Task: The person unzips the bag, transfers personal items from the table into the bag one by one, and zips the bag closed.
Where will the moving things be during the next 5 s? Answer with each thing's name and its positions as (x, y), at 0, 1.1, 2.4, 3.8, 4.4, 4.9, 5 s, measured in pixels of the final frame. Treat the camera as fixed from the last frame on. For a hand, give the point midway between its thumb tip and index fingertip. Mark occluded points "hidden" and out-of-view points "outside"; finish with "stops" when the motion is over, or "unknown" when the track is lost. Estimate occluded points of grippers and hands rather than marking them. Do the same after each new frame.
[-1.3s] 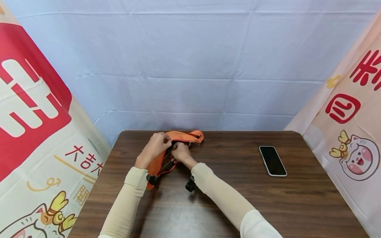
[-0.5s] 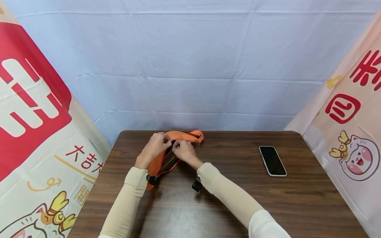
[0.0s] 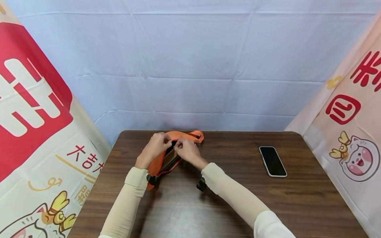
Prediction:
right hand: (180, 148) (189, 145) (201, 143) (214, 141) (219, 140) (224, 139) (225, 138)

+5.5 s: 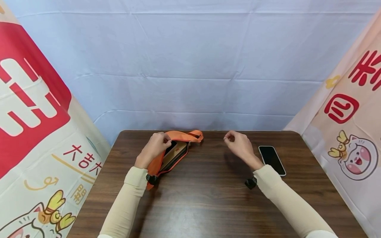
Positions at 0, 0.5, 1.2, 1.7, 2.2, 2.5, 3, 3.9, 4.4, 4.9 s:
right hand: (229, 138) (235, 139) (242, 139) (247, 139) (251, 138) (252, 138) (255, 139) (260, 141) (264, 142) (267, 143)

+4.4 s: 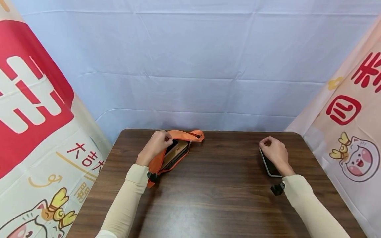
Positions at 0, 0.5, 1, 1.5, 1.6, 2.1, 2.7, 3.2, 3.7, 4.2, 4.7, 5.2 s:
right hand: (265, 143) (268, 144) (270, 145) (272, 147) (272, 147) (275, 149) (277, 152) (276, 156) stops

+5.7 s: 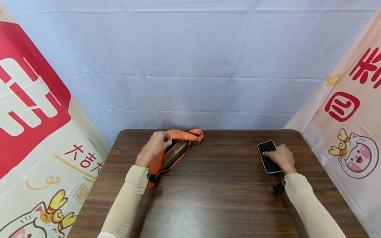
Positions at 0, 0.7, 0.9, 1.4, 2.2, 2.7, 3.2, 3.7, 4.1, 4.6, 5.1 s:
black smartphone in a white case: (270, 157) (270, 157) (270, 157) (270, 157) (268, 156) (267, 154) (264, 153) (261, 152) (257, 151) (253, 150) (250, 149)
right hand: (276, 152) (275, 150) (275, 149) (275, 147) (273, 146) (272, 146) (269, 144) (266, 142) (262, 141) (258, 140) (254, 139)

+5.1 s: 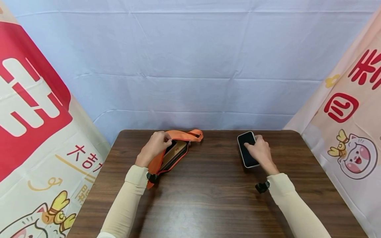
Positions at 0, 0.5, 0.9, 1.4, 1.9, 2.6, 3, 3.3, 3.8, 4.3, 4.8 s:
black smartphone in a white case: (249, 149) (246, 149) (244, 149) (241, 148) (238, 148) (235, 149) (232, 149) (229, 148) (226, 148) (223, 149) (219, 149)
right hand: (254, 140) (251, 139) (249, 139) (246, 139) (243, 139) (240, 139) (237, 139) (234, 139) (231, 139) (228, 140) (224, 140)

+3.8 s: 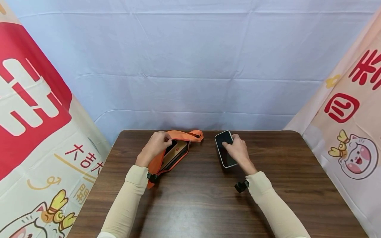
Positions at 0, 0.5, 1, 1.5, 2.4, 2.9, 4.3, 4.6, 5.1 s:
black smartphone in a white case: (226, 149) (223, 150) (219, 150) (215, 151) (209, 151) (204, 151) (192, 155) (190, 155) (186, 156)
right hand: (231, 139) (228, 140) (224, 140) (220, 142) (214, 141) (209, 142) (197, 146) (195, 146) (192, 147)

